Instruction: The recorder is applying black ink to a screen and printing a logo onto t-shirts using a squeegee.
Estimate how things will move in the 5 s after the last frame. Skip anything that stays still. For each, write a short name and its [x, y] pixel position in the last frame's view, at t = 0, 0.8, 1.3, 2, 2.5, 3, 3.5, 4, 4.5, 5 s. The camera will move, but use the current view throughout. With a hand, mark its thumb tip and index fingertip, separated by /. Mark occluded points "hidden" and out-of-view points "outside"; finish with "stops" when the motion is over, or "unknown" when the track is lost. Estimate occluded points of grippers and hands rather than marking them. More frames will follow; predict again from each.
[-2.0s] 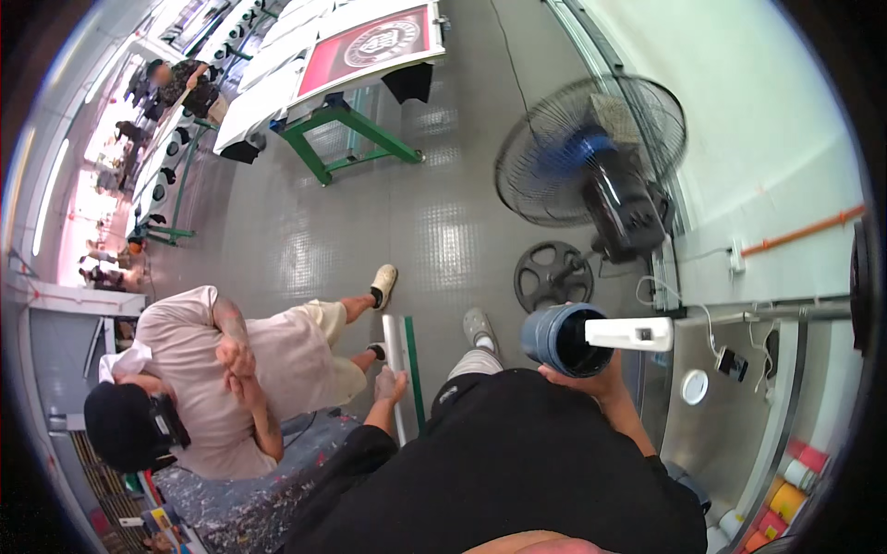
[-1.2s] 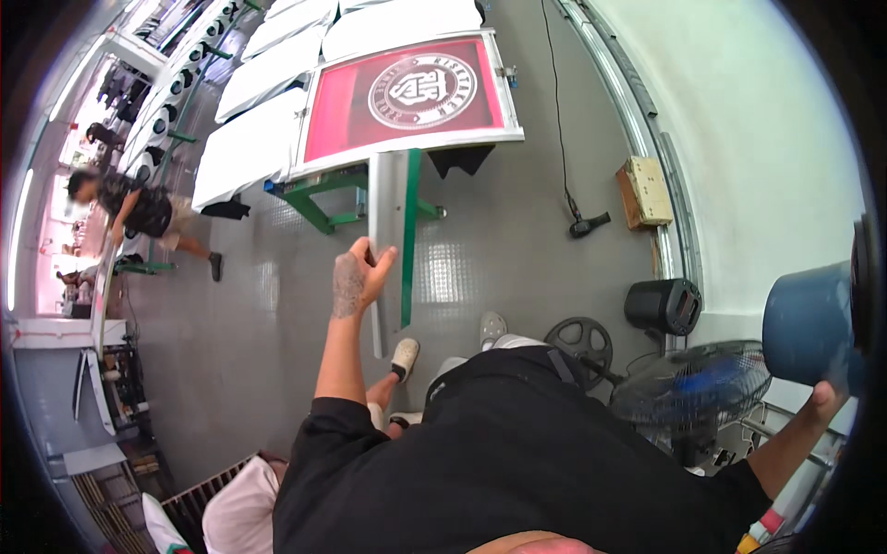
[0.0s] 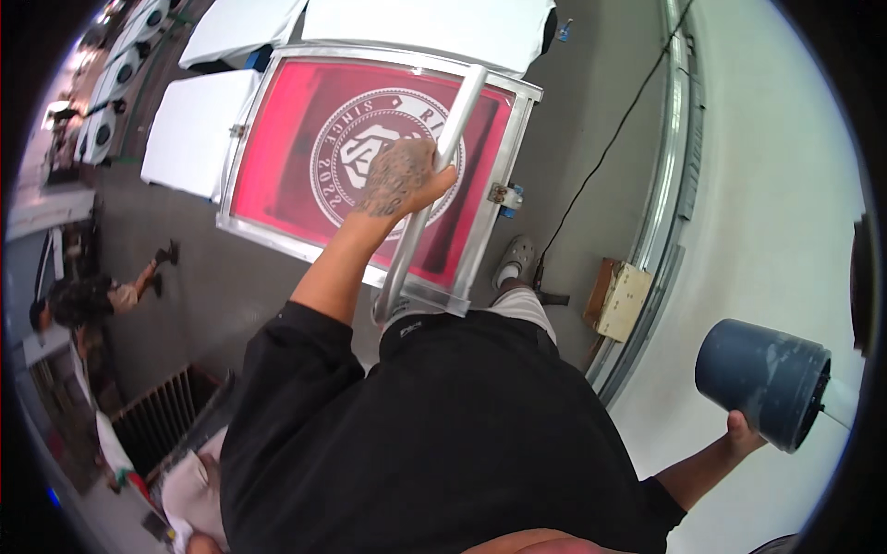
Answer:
aluminium squeegee with green blade: [432, 191] [462, 179] [479, 193] stops
blue ink jar with yellow label: [762, 382] [758, 198] [640, 43] [583, 49] [557, 94] [472, 208] [396, 259] [312, 268] [246, 294] [285, 227]
white ink spatula: [836, 402] hidden outside outside [542, 55] [523, 186] [467, 219] [335, 218] [280, 201] [336, 172]
left hand: [451, 170]/[427, 172] [514, 180]/[500, 168] [555, 220]/[536, 212] [508, 207]/[504, 210] [506, 203]/[515, 210] [416, 244]/[434, 187] [358, 313]/[359, 266] [278, 328]/[278, 278] [224, 366]/[199, 292] [243, 278]/[252, 232]
right hand: [730, 422]/[797, 382] [757, 240]/[782, 177] [654, 87]/[625, 26] [621, 90]/[565, 40] [591, 142]/[531, 73] [503, 197]/[443, 161] [524, 194]/[487, 182] [389, 172]/[372, 169] [318, 166]/[325, 169] [352, 155]/[358, 157]

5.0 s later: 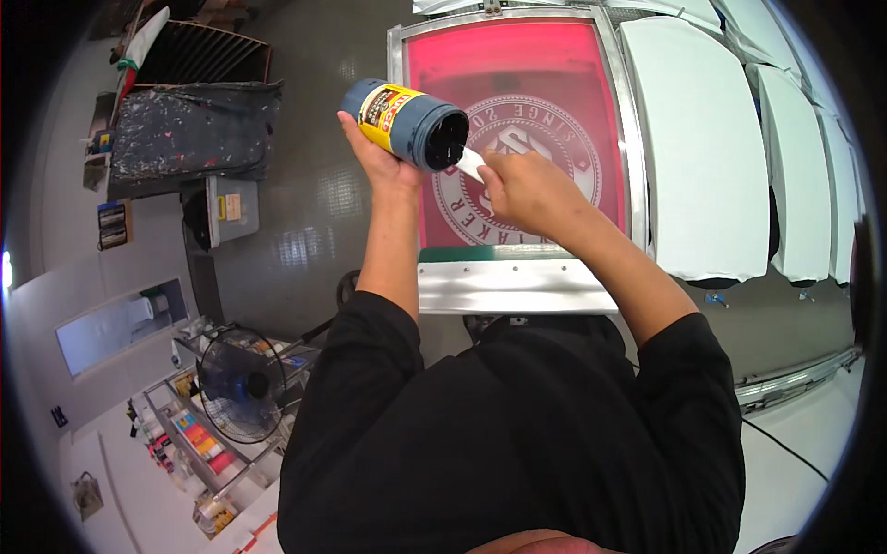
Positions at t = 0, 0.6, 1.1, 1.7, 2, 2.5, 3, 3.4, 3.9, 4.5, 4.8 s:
blue ink jar with yellow label: [403, 125] [415, 92] [414, 80] [393, 130] [385, 142] [382, 160] [343, 200] [353, 169] [416, 126] [379, 106] [376, 111]
white ink spatula: [468, 162] [516, 123] [562, 89] [566, 78] [582, 75] [597, 116] [484, 125] [484, 140] [464, 123] [463, 151] [500, 135]
left hand: [334, 118]/[384, 94] [346, 106]/[402, 62] [362, 98]/[395, 66] [341, 146]/[371, 115] [332, 154]/[362, 125] [328, 165]/[363, 139] [294, 207]/[327, 180] [306, 188]/[338, 160] [354, 122]/[402, 98] [315, 122]/[378, 68] [327, 131]/[362, 89]
right hand: [489, 173]/[494, 173] [547, 134]/[537, 124] [607, 103]/[606, 105] [618, 87]/[622, 79] [645, 95]/[650, 87] [612, 162]/[614, 144] [498, 161]/[501, 144] [529, 181]/[526, 159] [504, 154]/[497, 134] [496, 163]/[491, 184] [553, 145]/[549, 158]

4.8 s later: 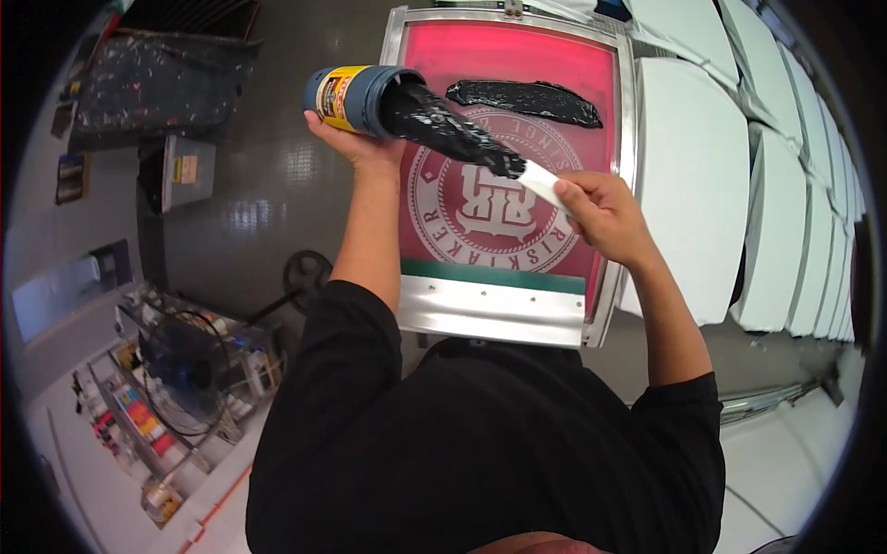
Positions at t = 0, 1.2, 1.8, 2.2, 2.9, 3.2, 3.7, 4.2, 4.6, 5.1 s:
blue ink jar with yellow label: [363, 101] [321, 178] [235, 215] [237, 213] [286, 207] [304, 213] [268, 303] [255, 408] [208, 363] [151, 239]
white ink spatula: [502, 161] [466, 118] [434, 134] [365, 151] [449, 181] [314, 393] [195, 539] [264, 405] [196, 395] [127, 267]
left hand: [303, 116]/[353, 73] [276, 184]/[315, 148] [217, 213]/[250, 179] [219, 207]/[255, 175] [260, 195]/[300, 163] [275, 204]/[316, 176] [260, 270]/[291, 237] [273, 399]/[265, 381] [230, 338]/[226, 321] [172, 227]/[171, 203]
right hand: [559, 186]/[548, 195] [537, 172]/[527, 150] [516, 171]/[529, 161] [469, 180]/[478, 163] [524, 185]/[537, 172] [512, 315]/[515, 287] [305, 349]/[271, 340] [153, 526]/[180, 528] [115, 483]/[132, 487] [59, 378]/[70, 388]

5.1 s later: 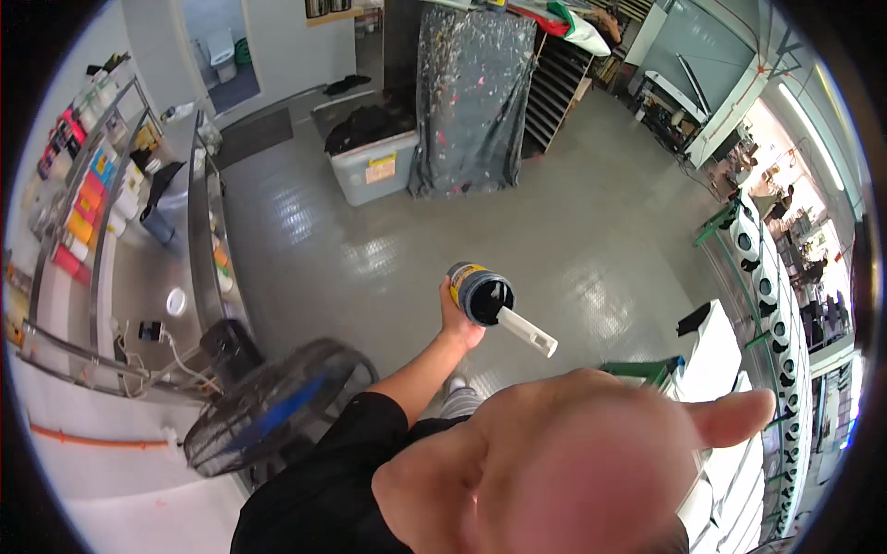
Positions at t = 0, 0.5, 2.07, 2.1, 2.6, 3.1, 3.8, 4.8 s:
blue ink jar with yellow label: [478, 292] [429, 177] [160, 258] [160, 258] [160, 258] [160, 258] hidden hidden
white ink spatula: [524, 330] [466, 169] [143, 216] [143, 216] [143, 216] [143, 216] hidden hidden
left hand: [446, 278]/[485, 274] [391, 195]/[412, 182] [305, 263]/[323, 275] [324, 266]/[342, 280] [464, 283]/[472, 271] [537, 310]/[536, 306] [557, 344]/[553, 337] [557, 453]/[543, 453]
right hand: [701, 464]/[535, 468] [680, 70]/[576, 5] [343, 166]/[342, 166] [338, 167]/[337, 167] [322, 242]/[315, 245] [387, 290]/[378, 293] [497, 520]/[492, 516] outside

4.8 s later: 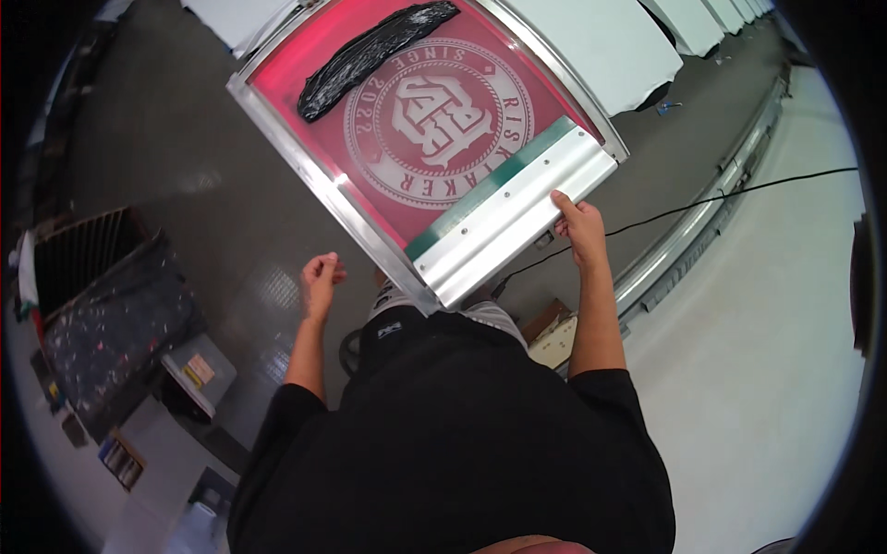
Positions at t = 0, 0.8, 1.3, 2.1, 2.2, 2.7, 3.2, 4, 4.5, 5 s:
aluminium squeegee with green blade: [510, 212] [577, 129] outside [342, 42] [349, 46] [339, 53] [341, 53] [329, 47] [393, 100] [516, 206]
pink logo screen in aluminium frame: [423, 125] [423, 125] [416, 107] [424, 115] [424, 115] [420, 112] [419, 112] [416, 109] [430, 120] [435, 127]
left hand: [334, 253]/[340, 261] [460, 264]/[455, 231] [517, 262]/[516, 257] [551, 246]/[544, 251] [551, 244]/[544, 250] [548, 246]/[541, 249] [549, 246]/[541, 246] [550, 246]/[535, 245] [548, 239]/[538, 238] [544, 227]/[528, 226]
right hand: [555, 192]/[555, 209] [622, 174]/[626, 134] [471, 17]/[464, 3] [389, 8]/outside [391, 12]/[378, 3] [382, 22]/[360, 13] [381, 24]/[362, 13] [364, 17]/[344, 10] [441, 64]/[427, 60] [567, 193]/[546, 182]

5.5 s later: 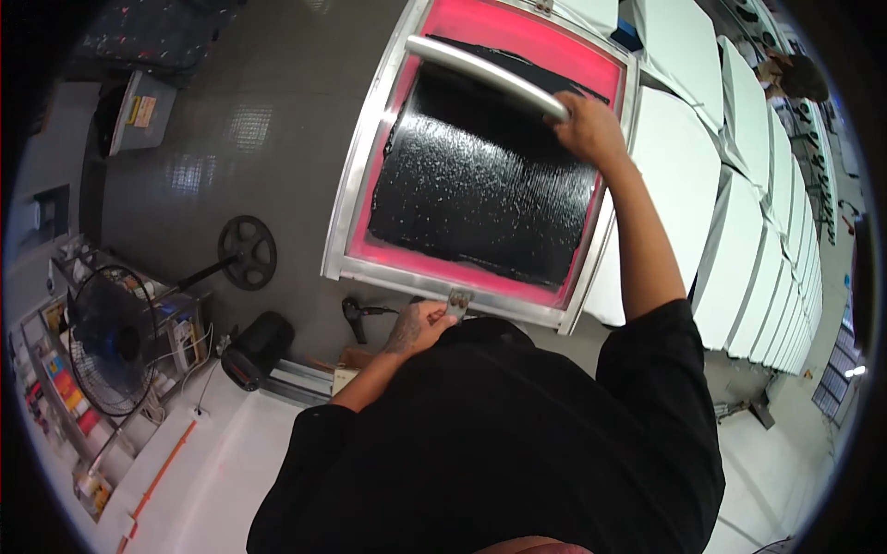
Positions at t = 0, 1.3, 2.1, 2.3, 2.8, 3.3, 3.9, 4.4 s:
aluminium squeegee with green blade: [506, 83] [529, 41] stops
pink logo screen in aluminium frame: [488, 163] [480, 121] stops
left hand: [454, 319]/[449, 313] [365, 323]/[364, 318] [217, 254]/[226, 251] [227, 198]/[233, 200] [153, 53]/[157, 57] unknown
right hand: [556, 120]/[555, 105] [479, 144]/[494, 127] [229, 162]/[235, 144] [229, 162]/[237, 143] [245, 26]/[260, 14] [265, 76]/[277, 76] [217, 54]/[232, 60] [164, 21]/[175, 19]

